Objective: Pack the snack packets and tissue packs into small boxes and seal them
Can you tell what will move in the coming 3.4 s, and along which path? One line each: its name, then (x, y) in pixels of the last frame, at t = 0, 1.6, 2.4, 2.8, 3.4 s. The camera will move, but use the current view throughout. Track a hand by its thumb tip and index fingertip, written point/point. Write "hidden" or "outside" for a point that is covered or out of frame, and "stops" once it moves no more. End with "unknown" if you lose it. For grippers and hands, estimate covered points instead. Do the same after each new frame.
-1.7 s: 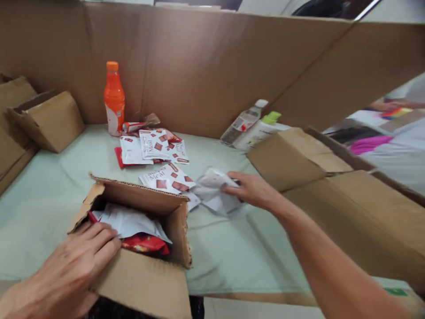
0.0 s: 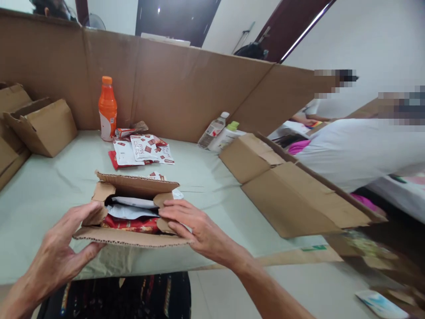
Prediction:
small taped cardboard box: (133, 213) (211, 261) (240, 153) (243, 149) (233, 155)
left hand: (97, 234)/(98, 204) (175, 257)/(183, 236) (183, 251)/(196, 236) (193, 261)/(199, 240) (172, 265)/(172, 249)
right hand: (172, 221)/(157, 218) outside/(241, 281) (239, 158)/(242, 152) (239, 163)/(248, 153) (158, 198)/(156, 185)

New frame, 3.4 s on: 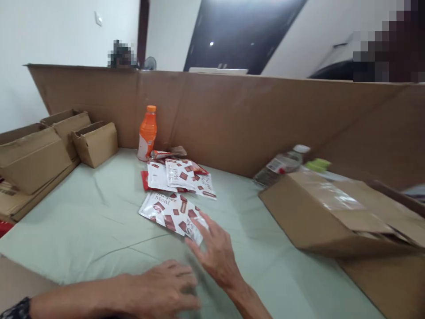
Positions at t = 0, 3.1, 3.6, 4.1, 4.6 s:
small taped cardboard box: (97, 144) hidden (147, 230) (144, 226) (144, 226)
red snack packet: hidden (242, 128) (196, 206) (345, 165) (157, 228)
right hand: (189, 231)/(188, 215) (246, 125)/(248, 123) (205, 223)/(200, 205) (264, 200)/(264, 188) (183, 236)/(176, 243)

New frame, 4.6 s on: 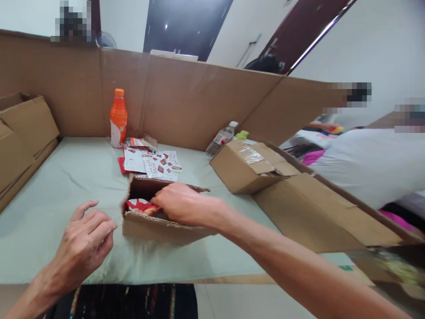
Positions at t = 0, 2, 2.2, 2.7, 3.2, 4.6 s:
small taped cardboard box: (163, 213) (149, 238) (151, 236) (153, 236) (156, 241) (156, 238)
red snack packet: (143, 207) (160, 233) (163, 237) (154, 236) stops
white Super Meal pouch: (158, 167) (171, 159) (247, 148) (130, 221) (142, 220) (142, 220)
white Super Meal pouch: (135, 160) (135, 160) (135, 160) (135, 160) (135, 160) (253, 140)
left hand: (107, 224)/(115, 233) (124, 256)/(164, 249) (121, 258)/(160, 253) (125, 269)/(156, 253) (124, 275)/(152, 239) (117, 269)/(148, 240)
right hand: (165, 207)/(160, 215) (174, 157)/(172, 159) (229, 164)/(229, 159) (151, 227)/(145, 230) (153, 166)/(145, 158) (230, 158)/(231, 158)

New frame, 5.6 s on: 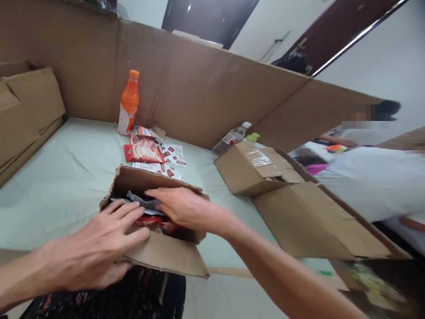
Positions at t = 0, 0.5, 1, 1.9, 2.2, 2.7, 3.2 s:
small taped cardboard box: (159, 222) (144, 215) (139, 211) (146, 214) (150, 218) (141, 213) (218, 228)
white Super Meal pouch: (145, 202) (162, 200) (162, 200) (162, 200) hidden hidden hidden
right hand: (158, 203)/(144, 197) (204, 204)/(193, 199) (189, 206)/(177, 196) (200, 201)/(186, 193) (194, 225)/(179, 196) (173, 245)/(162, 216) (267, 254)/(265, 231)

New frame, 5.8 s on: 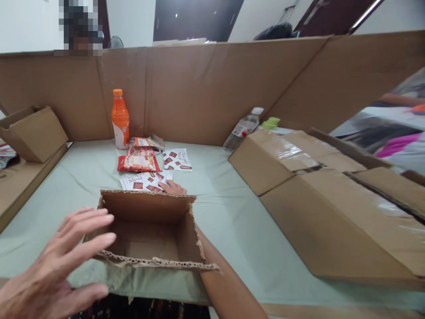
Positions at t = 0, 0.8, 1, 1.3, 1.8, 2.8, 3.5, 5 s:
small cardboard box with torn flaps: (149, 230) (155, 229) (155, 219) (157, 218) (147, 212) (147, 212) (146, 216) hidden
red snack packet: (139, 161) (139, 161) (139, 161) (135, 164) (160, 127) (145, 158) (131, 196) hidden
white Super Meal pouch: (145, 182) (161, 160) (150, 161) (150, 161) (150, 161) (150, 161) (150, 161) (171, 168)
left hand: (100, 269)/(112, 240) (109, 253)/(99, 200) (111, 244)/(96, 195) (109, 243)/(95, 198) (94, 231)/(86, 188) (98, 208)/(88, 169) (88, 226)/(101, 232) unknown
right hand: (159, 191)/(159, 185) (179, 169)/(178, 166) (174, 183)/(171, 178) (144, 173)/(141, 163) (159, 134)/(160, 132) (136, 206)/(152, 183) (155, 206)/(155, 208) (173, 174)/(177, 171)

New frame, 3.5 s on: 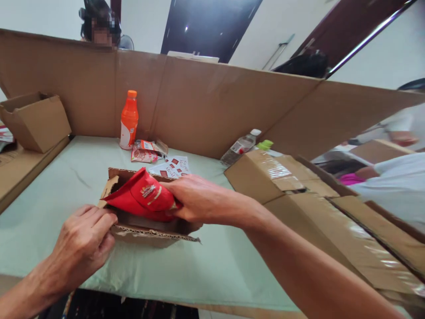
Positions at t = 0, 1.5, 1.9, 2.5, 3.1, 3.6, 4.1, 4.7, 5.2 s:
small cardboard box with torn flaps: (146, 217) hidden hidden (143, 221) (131, 236) (140, 235) (144, 228) (153, 227) (154, 220)
red snack packet: (145, 197) hidden hidden (160, 235) stops
white Super Meal pouch: (161, 169) (176, 173) (313, 159) (129, 211) (156, 224) stops
white Super Meal pouch: (154, 179) (154, 179) (154, 179) (154, 179) (154, 179) (148, 183) (154, 179) (176, 199) (141, 210)
right hand: (168, 209)/(170, 211) (178, 179)/(181, 176) (260, 185)/(276, 182) (144, 218)/(138, 212) (183, 172)/(185, 176) (158, 181)/(161, 181) (161, 180)/(163, 184) (194, 205)/(182, 211) (164, 215)/(153, 202)

